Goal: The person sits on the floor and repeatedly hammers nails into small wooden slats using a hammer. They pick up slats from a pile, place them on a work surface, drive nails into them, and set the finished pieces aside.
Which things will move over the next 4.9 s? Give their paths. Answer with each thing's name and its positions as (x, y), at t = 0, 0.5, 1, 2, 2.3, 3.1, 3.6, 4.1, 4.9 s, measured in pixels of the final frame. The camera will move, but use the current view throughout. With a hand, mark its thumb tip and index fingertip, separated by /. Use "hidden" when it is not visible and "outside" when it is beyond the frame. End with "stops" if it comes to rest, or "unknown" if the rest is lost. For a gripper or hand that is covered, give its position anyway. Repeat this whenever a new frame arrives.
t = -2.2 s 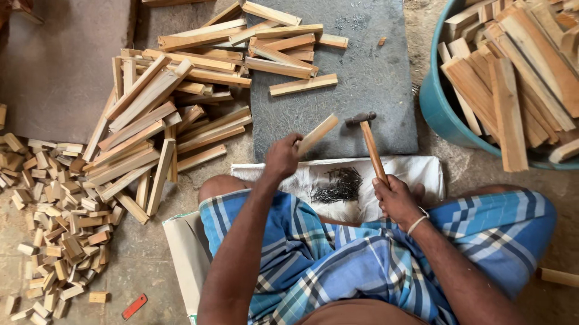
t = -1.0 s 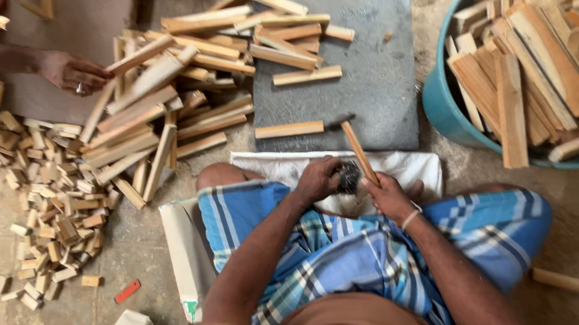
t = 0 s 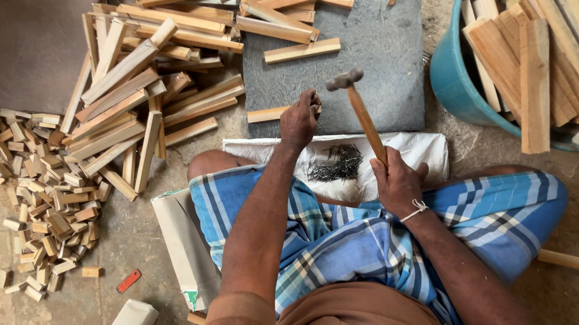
hammer with wooden handle: (364, 117) (398, 126) (378, 121) (355, 130) (363, 126) (366, 126) (366, 126) (364, 126) (344, 130)
pale wooden slat: (279, 114) (281, 112) (292, 100) (282, 110) (282, 110) (276, 112) stops
left hand: (316, 105)/(313, 93) (306, 104)/(307, 84) (316, 90)/(316, 75) (339, 167)/(338, 159) (338, 170)/(340, 160) (283, 118)/(285, 114) (303, 103)/(304, 90) (307, 105)/(303, 92) (303, 110)/(298, 88)
right hand: (375, 162)/(383, 154) (392, 167)/(399, 156) (380, 155)/(380, 164) (363, 164)/(365, 171) (367, 160)/(370, 168) (365, 160)/(370, 166) (363, 161)/(367, 167) (369, 158)/(372, 162) (361, 165)/(371, 155)

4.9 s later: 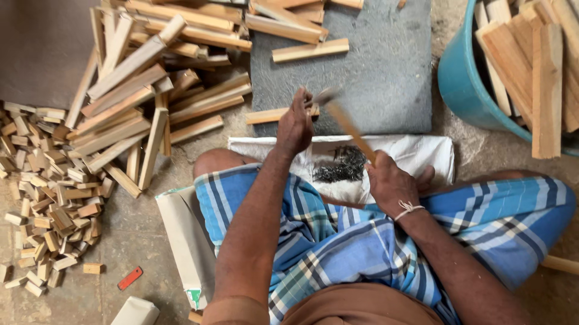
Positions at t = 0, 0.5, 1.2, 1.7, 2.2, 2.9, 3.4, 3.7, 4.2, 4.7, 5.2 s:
hammer with wooden handle: (350, 132) (386, 123) (383, 120) (372, 126) (361, 128) (366, 127) (369, 124) (354, 128) (351, 127) (363, 125) (374, 119)
pale wooden slat: (280, 115) (287, 67) outside stops
pale wooden slat: (310, 51) (310, 51) (315, 93) (302, 111) (302, 111) (302, 111) (284, 111) (283, 111) (284, 111) (284, 111) (304, 104)
left hand: (310, 111)/(305, 88) (305, 73)/(321, 68) (291, 101)/(301, 106) (318, 134)/(316, 125) (340, 168)/(343, 162) (314, 124)/(314, 113) (323, 108)/(318, 92) (325, 108)/(321, 94) (310, 106)/(307, 79) (320, 108)/(323, 90) (280, 112)/(259, 99)
right hand: (367, 167)/(377, 157) (382, 158)/(382, 167) (379, 154)/(380, 164) (370, 160)/(369, 162) (360, 159)/(364, 166) (367, 160)/(364, 163) (372, 158)/(376, 161) (369, 161)/(380, 155) (368, 161)/(378, 154) (372, 161)/(379, 154) (378, 145)/(372, 155)

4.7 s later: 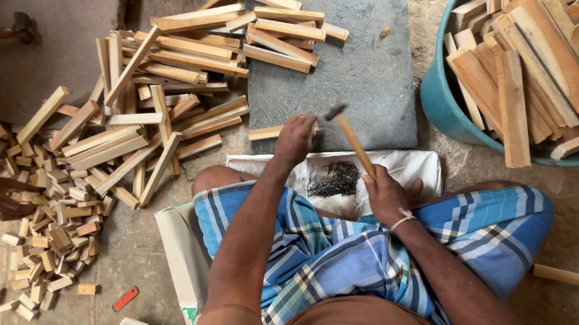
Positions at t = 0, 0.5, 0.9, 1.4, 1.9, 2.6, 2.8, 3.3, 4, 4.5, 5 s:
hammer with wooden handle: (355, 144) (365, 138) (348, 151) (354, 143) (357, 145) (371, 142) (341, 149) (377, 173) (379, 181) (379, 181) (366, 170)
pale wooden slat: (280, 132) (299, 125) (281, 132) (281, 132) (278, 133) (278, 134) (278, 133) (286, 104) (288, 72) stops
tan wooden slat: (513, 108) (513, 108) (513, 108) (513, 108) (513, 108) (513, 108) (513, 108) (513, 108) (413, 124) (279, 133) (279, 133)
left hand: (314, 129)/(316, 112) (276, 134)/(256, 122) (336, 191)/(335, 183) (333, 171)/(327, 166) (315, 127)/(312, 111) (307, 130)/(304, 106) (306, 127)/(300, 104) (295, 115)/(311, 101) (335, 191)/(339, 186) (339, 181)/(340, 178) (338, 178)/(338, 168)
right hand: (364, 177)/(371, 171) (369, 163)/(364, 173) (352, 174)/(355, 182) (356, 170)/(356, 176) (363, 175)/(361, 181) (376, 182)/(385, 168) (357, 179)/(366, 174) (388, 204)/(397, 181) (450, 159)/(424, 151) (323, 121)/(326, 120) (362, 191)/(367, 191)

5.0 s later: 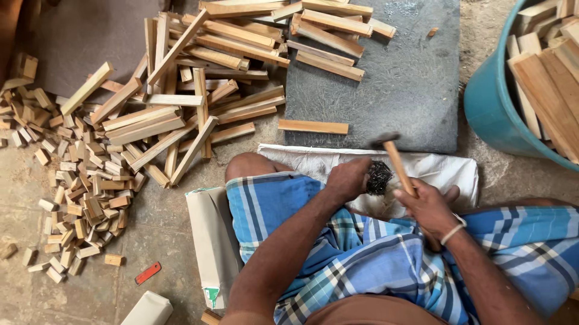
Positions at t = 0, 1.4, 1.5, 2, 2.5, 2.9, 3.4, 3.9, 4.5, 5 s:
hammer with wooden handle: (401, 172) (387, 137) (403, 134) (399, 137) (414, 148) (386, 148) (400, 146) (399, 148) (390, 140) (387, 143)
tan wooden slat: (313, 127) (306, 130) (306, 130) (308, 128) (335, 121) (319, 125) (319, 125) (315, 129) stops
left hand: (368, 178)/(368, 167) (347, 125)/(343, 109) (346, 129)/(340, 105) (344, 128)/(347, 109) (313, 127)/(295, 121) (367, 183)/(371, 180) (347, 134)/(351, 132) (350, 122)/(350, 108) (352, 125)/(347, 110) (351, 126)/(345, 108)
right hand: (393, 193)/(397, 193) (394, 168)/(403, 157) (407, 175)/(416, 160) (405, 176)/(413, 171) (407, 174)/(407, 183) (387, 176)/(386, 183) (394, 173)/(394, 182) (393, 178)/(396, 187) (398, 174)/(408, 163) (396, 175)/(404, 172)

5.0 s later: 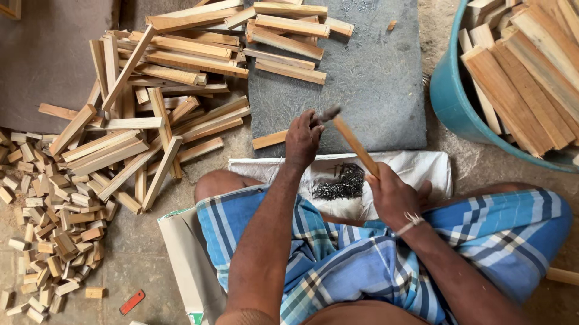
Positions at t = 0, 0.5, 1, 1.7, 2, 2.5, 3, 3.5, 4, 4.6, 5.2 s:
hammer with wooden handle: (355, 144) (363, 149) (390, 195) (390, 195) (390, 195) (383, 174) (367, 148) (368, 139) (360, 142) (365, 136) (385, 150)
tan wooden slat: (284, 136) (286, 135) (298, 62) (290, 59) stops
orange-brown wooden slat: (503, 101) (503, 101) (495, 95) (336, 138) (287, 137) (287, 136) (284, 139) (283, 140) (283, 139) (284, 138) (292, 101)
left hand: (321, 127)/(312, 110) (311, 132)/(310, 111) (333, 124)/(339, 103) (349, 186)/(351, 184) (344, 183)/(349, 175) (301, 136)/(302, 133) (320, 131)/(313, 117) (322, 129)/(317, 118) (325, 129)/(317, 116) (305, 135)/(304, 107) (305, 105)/(292, 92)
right hand: (368, 175)/(376, 170) (368, 181)/(376, 180) (505, 135)/(538, 108) (354, 145)/(353, 131) (321, 139)/(310, 133) (379, 191)/(381, 177) (371, 178)/(376, 177) (375, 169)/(385, 151) (373, 170)/(381, 159) (371, 172)/(379, 160) (382, 177)/(382, 182)

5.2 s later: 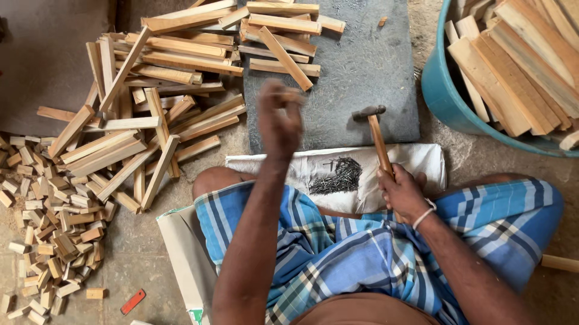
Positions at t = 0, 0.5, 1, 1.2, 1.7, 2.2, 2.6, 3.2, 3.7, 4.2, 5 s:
hammer with wooden handle: (379, 144) (359, 138) (357, 139) (359, 146) (358, 142) (358, 138) (344, 138) (384, 176) (384, 176) (384, 176) (379, 165)
orange-brown wooden slat: (285, 96) (282, 132) (282, 132) (282, 132) (277, 132) (275, 132) (276, 133) (299, 75) stops
orange-brown wooden slat with pale edge: hidden hidden hidden hidden hidden hidden hidden (554, 53) (551, 50) (452, 80) (282, 128)
left hand: (299, 101)/(286, 89) (334, 169)/(340, 157) (340, 171)/(343, 155) (314, 140)/(319, 130) (317, 126)/(310, 113) (316, 128)/(308, 110) (306, 126)/(301, 104) (309, 80)/(313, 67) (322, 188)/(318, 165) (337, 177)/(338, 165) (335, 167)/(336, 156)
right hand: (377, 172)/(378, 176) (363, 167)/(362, 167) (361, 166)/(360, 168) (363, 169)/(358, 167) (364, 167)/(368, 166) (370, 170)/(378, 154) (362, 171)/(370, 161) (461, 142)/(494, 115) (552, 110)/outside (492, 121)/(472, 122) (360, 154)/(369, 135)

